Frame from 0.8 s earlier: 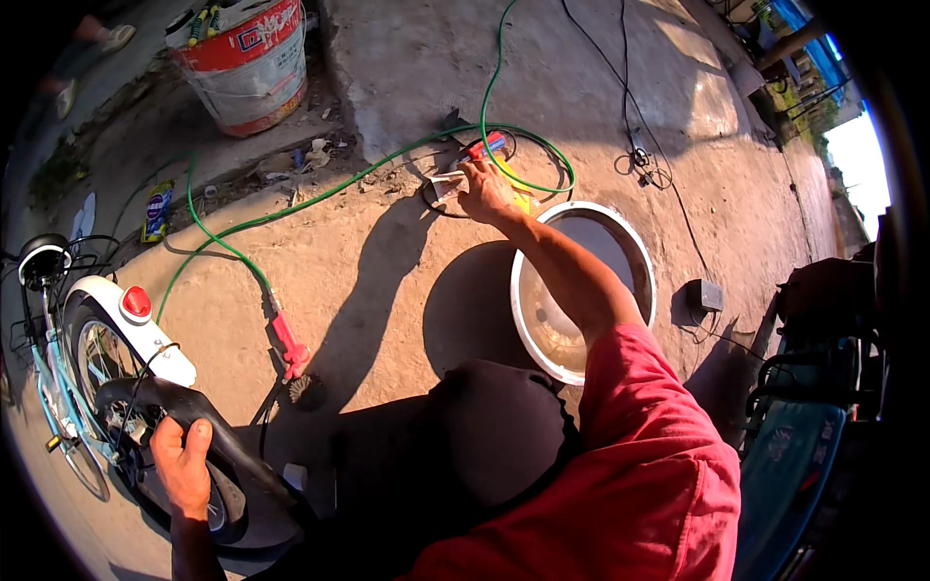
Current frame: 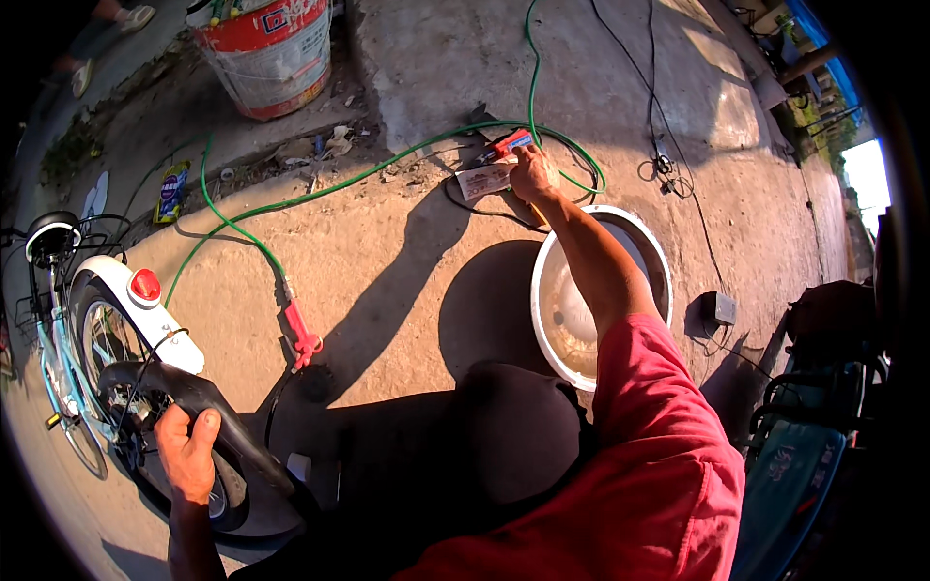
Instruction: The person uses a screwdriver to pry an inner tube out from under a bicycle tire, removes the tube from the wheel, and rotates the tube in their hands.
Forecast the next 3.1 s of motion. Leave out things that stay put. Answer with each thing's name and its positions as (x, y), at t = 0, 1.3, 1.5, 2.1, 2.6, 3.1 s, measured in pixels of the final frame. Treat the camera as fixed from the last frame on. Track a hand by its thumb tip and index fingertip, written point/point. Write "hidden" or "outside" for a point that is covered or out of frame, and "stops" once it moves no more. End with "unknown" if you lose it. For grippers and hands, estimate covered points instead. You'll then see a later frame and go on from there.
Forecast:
orange and white patch packet: (485, 180) (510, 158) (514, 174) (517, 190) stops
right hand: (516, 163)/(512, 144) (527, 160)/(529, 161) (531, 181)/(533, 175) (525, 187)/(535, 173) (529, 191)/(542, 184) (527, 182)/(524, 171)

